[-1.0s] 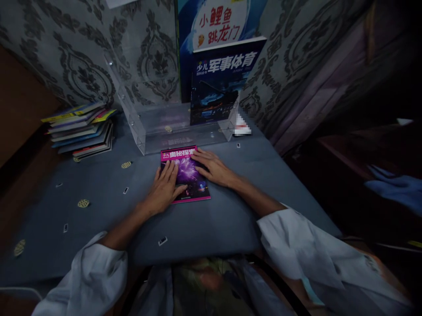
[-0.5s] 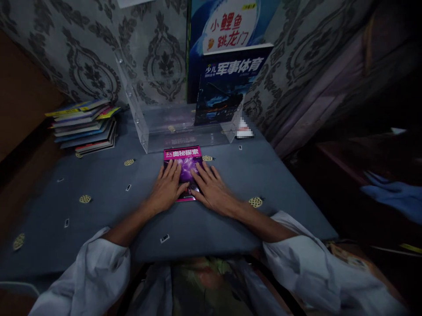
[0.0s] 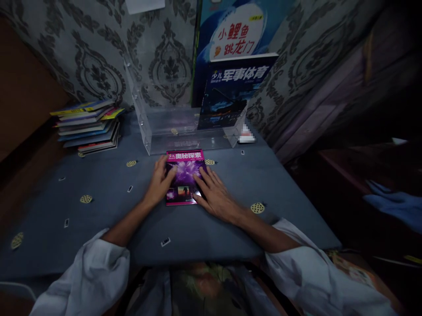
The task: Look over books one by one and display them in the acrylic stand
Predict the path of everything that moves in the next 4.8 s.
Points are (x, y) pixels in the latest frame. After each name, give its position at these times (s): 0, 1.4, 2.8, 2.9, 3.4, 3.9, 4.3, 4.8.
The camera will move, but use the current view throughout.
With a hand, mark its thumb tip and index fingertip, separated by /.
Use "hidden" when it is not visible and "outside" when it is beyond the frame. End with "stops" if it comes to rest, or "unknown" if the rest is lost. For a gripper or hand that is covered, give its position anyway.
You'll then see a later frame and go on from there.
pink and purple book: (185, 177) (186, 152) (192, 182) (193, 183) (192, 184) (192, 184) (193, 186) (196, 172)
left hand: (174, 166)/(170, 155) (168, 163)/(167, 149) (178, 184)/(187, 173) (179, 186)/(188, 174) (175, 185)/(191, 179) (171, 187)/(189, 179) (175, 186)/(189, 177) (179, 173)/(187, 165)
right hand: (192, 195)/(191, 175) (203, 163)/(205, 149) (203, 177)/(193, 170) (204, 178)/(193, 170) (178, 179)/(167, 168) (183, 176)/(184, 161) (201, 209)/(190, 185) (215, 200)/(205, 167)

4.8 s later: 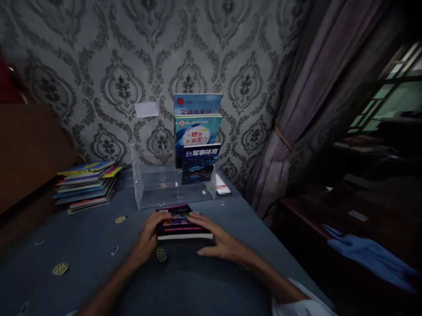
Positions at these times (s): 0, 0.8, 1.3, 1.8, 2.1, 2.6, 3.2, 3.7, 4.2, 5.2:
pink and purple book: (181, 225) (180, 214) (180, 216) (181, 218) (181, 219) (185, 214) (192, 203) (193, 200) (204, 164) (204, 161)
left hand: (165, 226)/(173, 218) (166, 210)/(165, 204) (167, 216)/(165, 206) (169, 219)/(165, 207) (169, 218)/(165, 207) (175, 216)/(173, 205) (182, 207)/(179, 200) (183, 204)/(181, 198) (191, 169)/(184, 156) (188, 166)/(185, 155)
right hand: (197, 255)/(188, 219) (198, 222)/(188, 206) (199, 222)/(190, 207) (199, 223)/(191, 208) (199, 222)/(191, 208) (202, 218)/(196, 204) (209, 211)/(204, 198) (210, 206)/(207, 196) (222, 164)/(217, 160) (216, 159)/(213, 154)

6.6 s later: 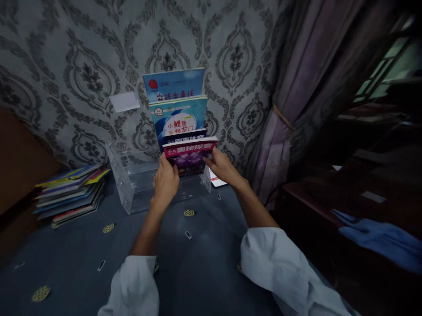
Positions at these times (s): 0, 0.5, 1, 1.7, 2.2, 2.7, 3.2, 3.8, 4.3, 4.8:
left hand: (173, 166)/(169, 154) (171, 167)/(169, 156) (170, 167)/(170, 162) stops

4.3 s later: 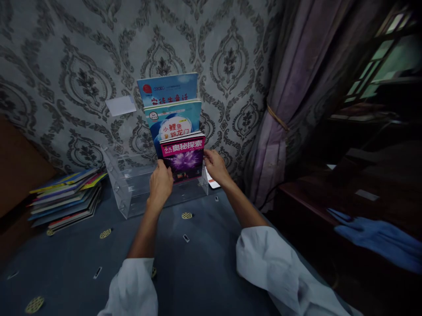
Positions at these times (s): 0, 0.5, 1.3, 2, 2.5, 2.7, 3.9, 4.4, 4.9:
left hand: (168, 168)/(166, 165) (169, 170)/(166, 165) (139, 157)/(147, 147) (165, 161)/(166, 162) stops
right hand: (205, 159)/(197, 152) (207, 158)/(197, 155) (206, 154)/(197, 149) (201, 151)/(195, 138) (198, 154)/(197, 139) (198, 154)/(197, 139) (204, 150)/(199, 142) (207, 146)/(201, 145) (207, 147)/(202, 149)

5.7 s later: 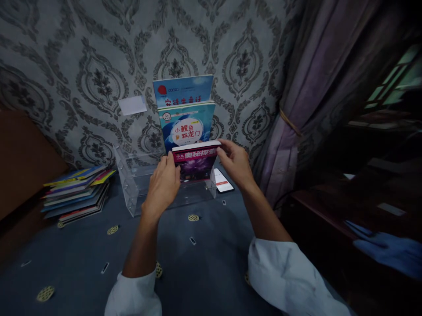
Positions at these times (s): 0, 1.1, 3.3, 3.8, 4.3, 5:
light blue book with yellow label: (76, 176) (76, 176) (68, 184) (64, 195) (79, 225) (100, 262)
left hand: (178, 166)/(177, 154) (180, 166)/(172, 145) (70, 199)/(70, 200) (75, 213)/(68, 196) (67, 265)/(81, 233) (97, 242)/(98, 229)
right hand: (217, 148)/(211, 141) (216, 148)/(213, 144) (220, 147)/(216, 139) (215, 156)/(213, 142) (172, 237)/(161, 234) (171, 247)/(163, 243)

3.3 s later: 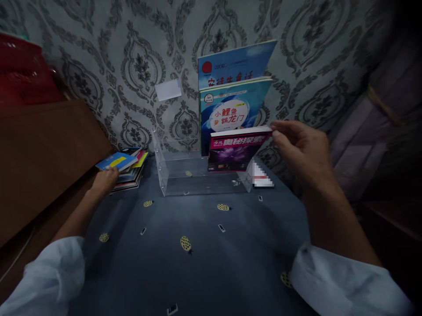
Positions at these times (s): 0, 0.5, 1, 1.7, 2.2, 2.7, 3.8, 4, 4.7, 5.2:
light blue book with yellow label: (116, 162) (113, 170) (123, 196) (138, 228) (183, 241) (207, 235) stops
left hand: (118, 174)/(117, 175) (121, 185)/(116, 171) (117, 223)/(125, 202) (137, 211)/(137, 201) (180, 218)/(178, 204) (189, 208)/(194, 199) (197, 210)/(209, 203) (203, 210)/(216, 202) (206, 209)/(220, 205) (209, 213)/(220, 209)
right hand: (272, 134)/(267, 124) (267, 143)/(265, 127) (204, 221)/(192, 216) (201, 229)/(193, 225) (207, 222)/(197, 213) (216, 214)/(209, 203) (222, 210)/(214, 195) (223, 209)/(215, 194) (223, 208)/(213, 193) (224, 208)/(212, 196)

